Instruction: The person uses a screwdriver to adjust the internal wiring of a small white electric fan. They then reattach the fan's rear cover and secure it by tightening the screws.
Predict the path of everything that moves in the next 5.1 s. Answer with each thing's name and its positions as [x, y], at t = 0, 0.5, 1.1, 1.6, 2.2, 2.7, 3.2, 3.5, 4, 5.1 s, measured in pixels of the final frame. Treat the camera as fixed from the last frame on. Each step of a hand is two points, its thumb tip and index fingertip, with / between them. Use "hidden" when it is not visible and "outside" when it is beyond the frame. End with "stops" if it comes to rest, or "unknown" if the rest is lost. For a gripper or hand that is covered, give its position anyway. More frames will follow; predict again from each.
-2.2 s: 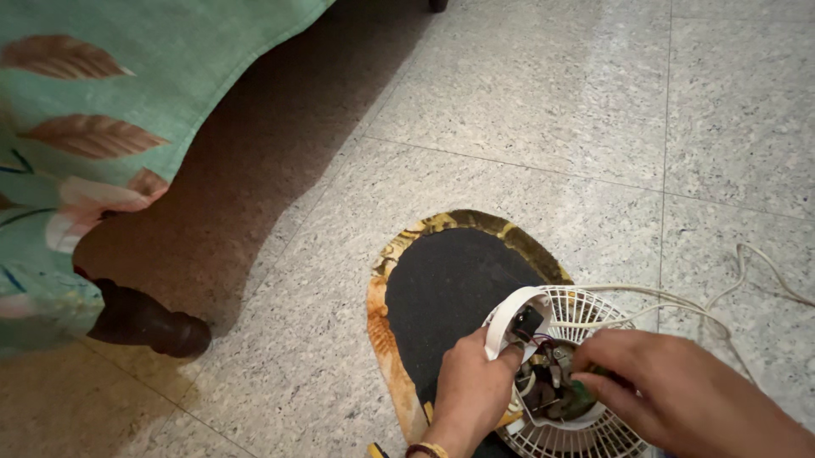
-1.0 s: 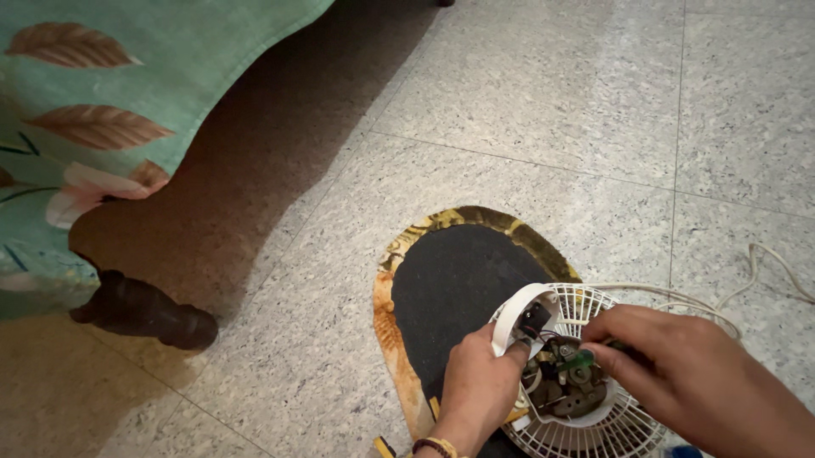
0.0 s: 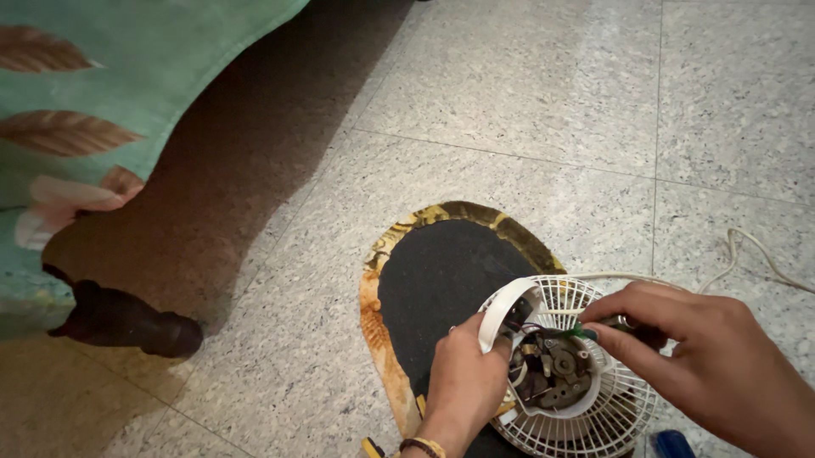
round white fan rear cover: [508, 314] [502, 310] [495, 310] [490, 307] [484, 305] [471, 303] [458, 302] [451, 303] [455, 305] [458, 305]
small green screwdriver: [588, 332] [577, 330] [568, 330] [590, 317] [570, 347] [579, 353] [588, 342] [597, 340] [602, 330] [623, 303]
left hand: [503, 337]/[501, 318] [502, 333]/[497, 317] [499, 330]/[502, 320] [494, 328]/[498, 318] [492, 327]/[497, 325] [480, 325]/[492, 326] [474, 323]/[484, 322] [466, 325]/[475, 328] [471, 327]/[477, 326] [474, 323]/[478, 329]
right hand: [586, 335]/[585, 324] [580, 333]/[579, 324] [578, 336]/[591, 323] [599, 316]/[600, 303] [586, 370]/[579, 347] [593, 393]/[592, 370] [596, 356]/[605, 352] [611, 344]/[614, 340] [613, 333]/[614, 332] [616, 313]/[608, 300]

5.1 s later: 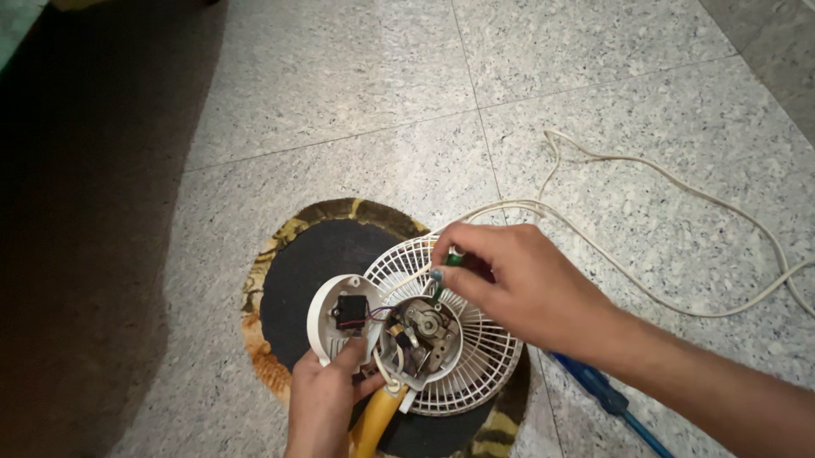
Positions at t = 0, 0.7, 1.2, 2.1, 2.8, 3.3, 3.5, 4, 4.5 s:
small white electric fan with yellow stand: [441, 326] [441, 326] [441, 326] [441, 326] [433, 322] [419, 325] [409, 332] [392, 340] [372, 337]
round white fan rear cover: [345, 318] [350, 318] [358, 316] [416, 335] [427, 339] [391, 358] [361, 366] [332, 356] hidden
small green screwdriver: [448, 265] [494, 224] [499, 233] [501, 232] [520, 267] [492, 259] [480, 256] [466, 270] [435, 275]
left hand: [359, 332]/[370, 333] [369, 335]/[372, 329] [386, 331]/[378, 313] [455, 356]/[386, 275] [387, 338]/[347, 314] [346, 341]/[361, 337] [326, 338]/[357, 339] [295, 307]/[307, 305] [406, 349]/[313, 287]
right hand: [442, 278]/[438, 267] [469, 213]/[474, 231] [468, 236]/[471, 247] [473, 240]/[478, 247] [493, 280]/[502, 273] [473, 261]/[489, 285] [464, 273]/[474, 286] [446, 299]/[446, 295] [413, 309]/[422, 293]

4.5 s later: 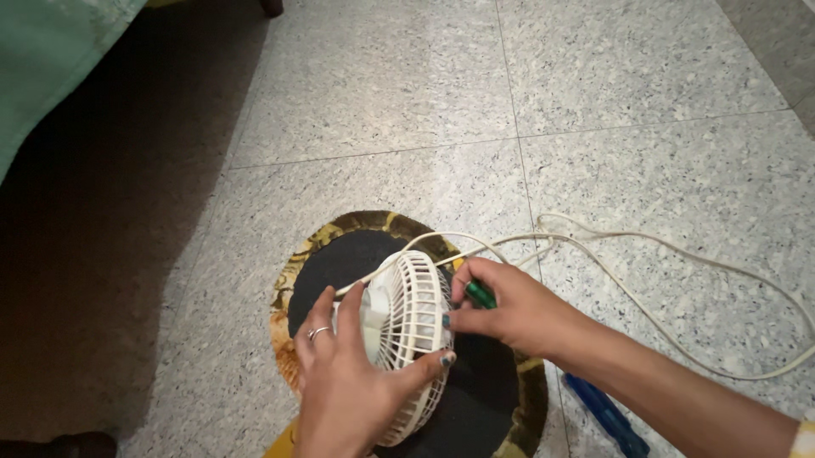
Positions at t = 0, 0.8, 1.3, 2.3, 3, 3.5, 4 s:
small white electric fan with yellow stand: [404, 346] [363, 315] [352, 310] [327, 323] [351, 313] [366, 309] [373, 313]
small green screwdriver: [481, 295] [439, 304] [405, 310] [405, 310] hidden hidden hidden
left hand: [437, 363]/[351, 288] [350, 280]/[334, 272] [325, 262]/[325, 274] [237, 298]/[296, 310] [307, 277]/[325, 297] [356, 273]/[351, 284] [359, 278]/[363, 297]
right hand: [449, 324]/[459, 310] [387, 339]/[365, 278] [389, 348]/[351, 268] [416, 348]/[390, 299] [415, 313]/[387, 298] [383, 322]/[381, 260] [397, 354]/[369, 247]

